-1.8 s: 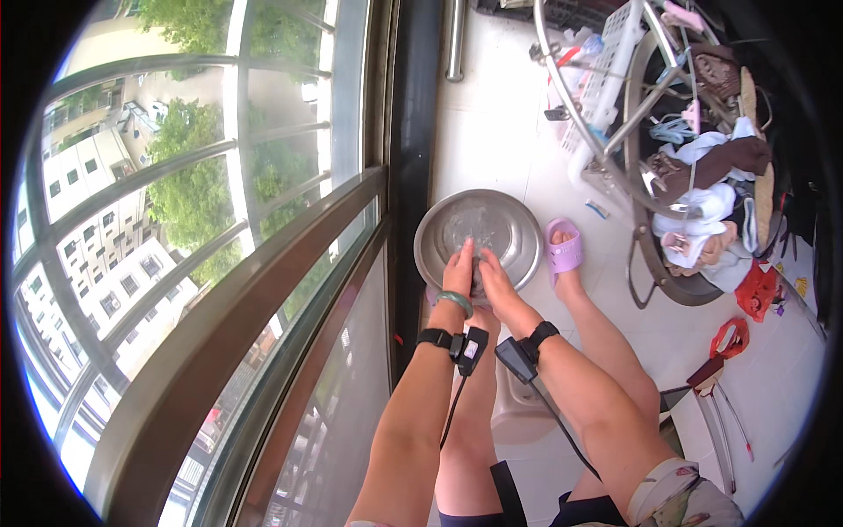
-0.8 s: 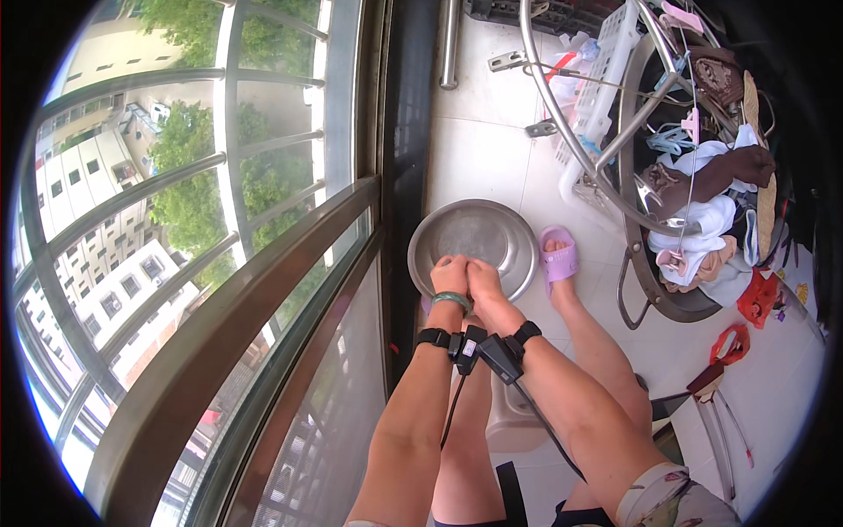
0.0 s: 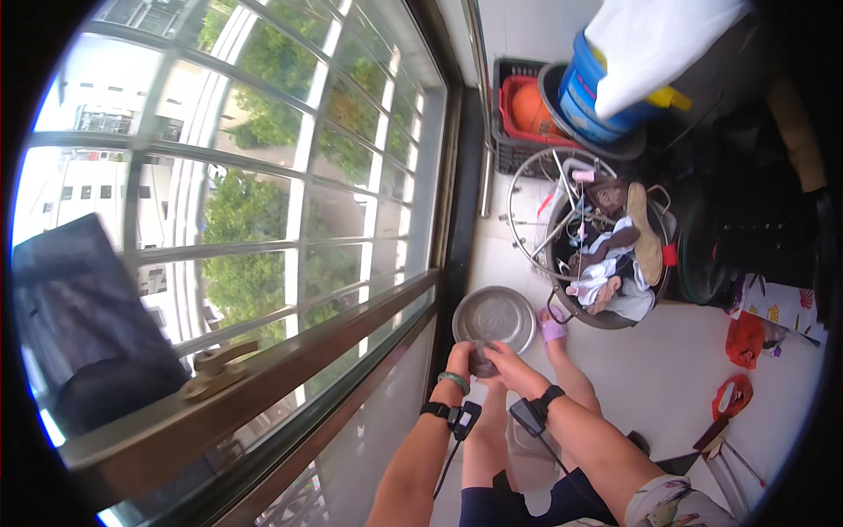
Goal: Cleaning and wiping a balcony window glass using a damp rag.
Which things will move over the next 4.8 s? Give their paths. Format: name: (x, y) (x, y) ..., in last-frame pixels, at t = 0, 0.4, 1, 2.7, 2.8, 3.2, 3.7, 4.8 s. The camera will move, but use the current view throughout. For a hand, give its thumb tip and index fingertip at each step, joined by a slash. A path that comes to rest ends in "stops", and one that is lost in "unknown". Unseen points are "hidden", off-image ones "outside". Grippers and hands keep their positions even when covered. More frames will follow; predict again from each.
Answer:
small gray-brown rag: (482, 360) (493, 382) (479, 447) hidden hidden hidden hidden hidden
left hand: (470, 345)/(478, 348) (481, 386)/(471, 373) (441, 465)/(435, 442) (303, 257)/(222, 187) (306, 273)/(230, 200) (368, 287)/(307, 233) (390, 242)/(319, 187) (403, 313)/(356, 257)
right hand: (485, 349)/(481, 347) (508, 375)/(505, 363) (513, 391)/(509, 380) unknown

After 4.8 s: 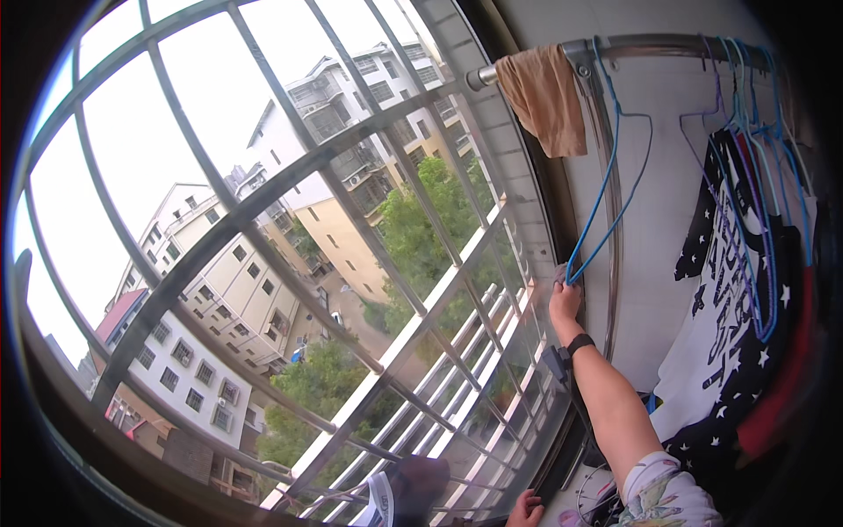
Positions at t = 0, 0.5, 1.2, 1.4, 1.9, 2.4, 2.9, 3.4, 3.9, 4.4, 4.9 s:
small gray-brown rag: (564, 275) (488, 277) (301, 147) (193, 326) (318, 29) (122, 31) outside (38, 286) (29, 254) (238, 439) (539, 338)
left hand: (540, 507)/(532, 493) (550, 524)/(544, 506) (540, 525)/(533, 506) (548, 526)/(542, 506) outside/(532, 514) (538, 526)/(536, 509) (528, 522)/(525, 507) outside/(516, 523) outside outside outside
right hand: (558, 282)/(561, 280) (479, 301)/(478, 290) (299, 194)/(303, 149) (224, 367)/(193, 341) (281, 73)/(304, 38) (124, 60)/(122, 48) outside (75, 351)/(55, 324) (57, 299)/(47, 266) (267, 465)/(238, 453) (537, 330)/(546, 315)

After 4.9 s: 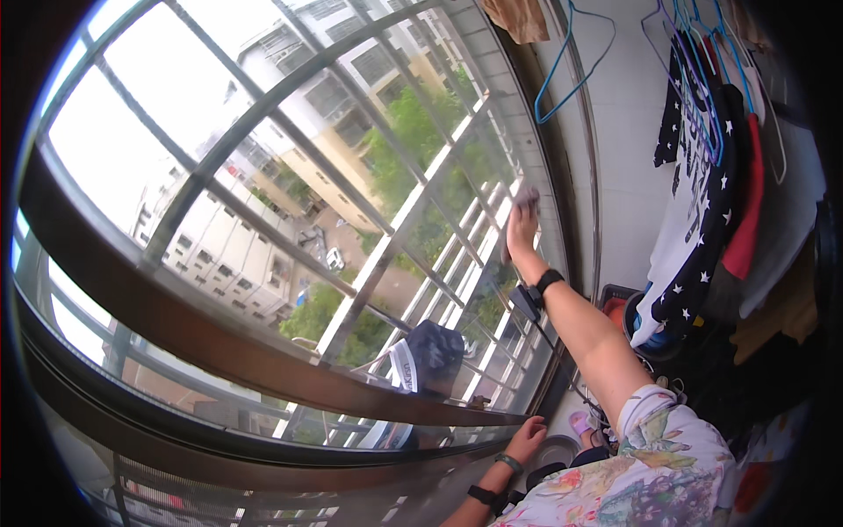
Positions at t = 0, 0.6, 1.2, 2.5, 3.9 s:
small gray-brown rag: (523, 207) (484, 115) (516, 73) (530, 107) (531, 207)
left hand: (550, 428)/(549, 416) (547, 406)/(545, 394) (551, 395)/(550, 386) (551, 399)/(551, 393) (526, 371)/(504, 360)
right hand: (520, 200)/(527, 187) (479, 138)/(479, 131) (509, 89)/(514, 82) (526, 118)/(531, 111) (523, 218)/(526, 215)

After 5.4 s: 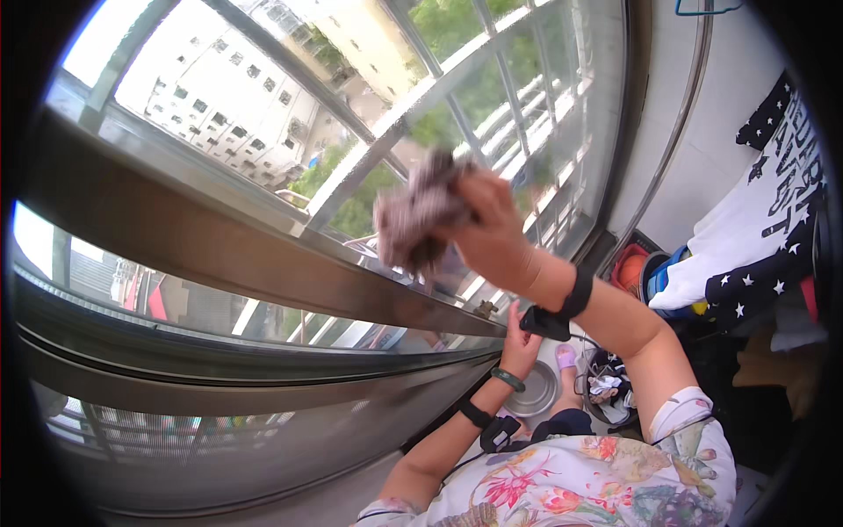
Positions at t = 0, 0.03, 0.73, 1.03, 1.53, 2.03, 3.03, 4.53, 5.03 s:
small gray-brown rag: (421, 215) (425, 239) (383, 79) (578, 87) (557, 44) (544, 243) (531, 257) (568, 419) (631, 445)
left hand: (539, 330)/(516, 303) (538, 331)/(516, 303) (527, 351)/(514, 324) (522, 357)/(509, 332) (526, 348)/(516, 323) (512, 357)/(502, 334) (520, 361)/(515, 342) (565, 407)/(577, 409) (640, 431)/(645, 437)
right hand: (463, 226)/(446, 215) (453, 253)/(438, 247) (402, 115)/(388, 79) (561, 99)/(565, 83) (547, 63)/(552, 35) (537, 235)/(543, 234) (527, 252)/(528, 253) (650, 460)/(648, 451) outside

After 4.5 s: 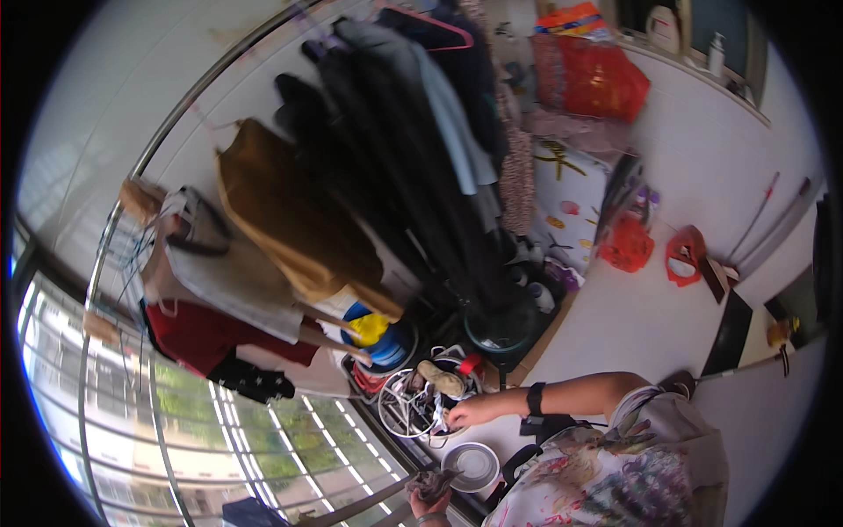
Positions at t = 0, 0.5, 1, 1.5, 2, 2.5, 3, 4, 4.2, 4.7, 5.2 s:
small gray-brown rag: (431, 485) (463, 428) (488, 418) (534, 382) (518, 357) (509, 347) (495, 352) (551, 453) (549, 508) outside outside
pale pink cloth: (586, 134) (586, 134) (586, 134) (586, 134) (594, 129) (588, 132) (599, 107) (556, 331) (522, 379) (323, 497) hidden
crumpled pink garment: (549, 125) (549, 125) (549, 125) (549, 125) (554, 104) (552, 106) (552, 106) hidden hidden hidden hidden
left hand: (413, 489)/(422, 477) (444, 425)/(459, 413) (478, 414)/(479, 418) (531, 378)/(529, 383) (505, 357)/(511, 349) (490, 343)/(500, 337) (477, 348)/(488, 340) (541, 459)/(534, 451) (542, 520)/(535, 512) outside outside
right hand: (455, 426)/(451, 425) (605, 316)/(601, 311) (593, 165)/(590, 163) (572, 126)/(569, 117) (580, 104)/(580, 98) (588, 137)/(589, 132) (612, 97)/(611, 100) (556, 299)/(546, 314) (513, 362)/(505, 377) (310, 487)/(304, 491) unknown

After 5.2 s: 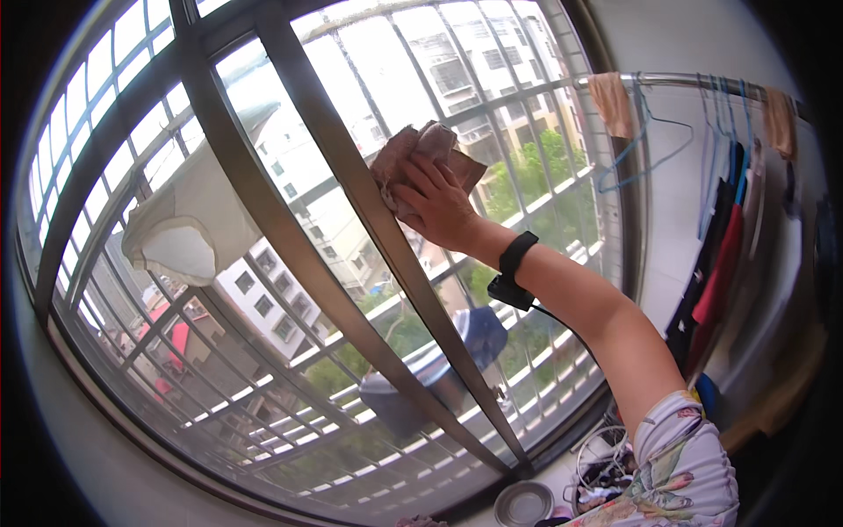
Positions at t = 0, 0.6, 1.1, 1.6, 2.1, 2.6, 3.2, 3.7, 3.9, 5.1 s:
pale pink cloth: (421, 162) (449, 50) outside (406, 54) (352, 39) (450, 195) (560, 155) (489, 79) (508, 29) (541, 161)
left hand: (420, 526)/(420, 518) (422, 485)/(426, 481) (423, 470)/(425, 470) (428, 465)/(431, 463) (410, 476)/(417, 474) (411, 475)/(417, 472) (451, 452)/(452, 456) (455, 447)/(465, 451) (454, 444)/(466, 446) (465, 441)/(471, 441)
right hand: (406, 211)/(399, 185) (421, 56)/(431, 36) (409, 17)/(406, 3) (385, 85)/(381, 59) (333, 63)/(328, 42) (445, 228)/(442, 203) (546, 157)/(562, 142) (458, 101)/(465, 74) (476, 39)/(484, 19) (516, 180)/(524, 157)

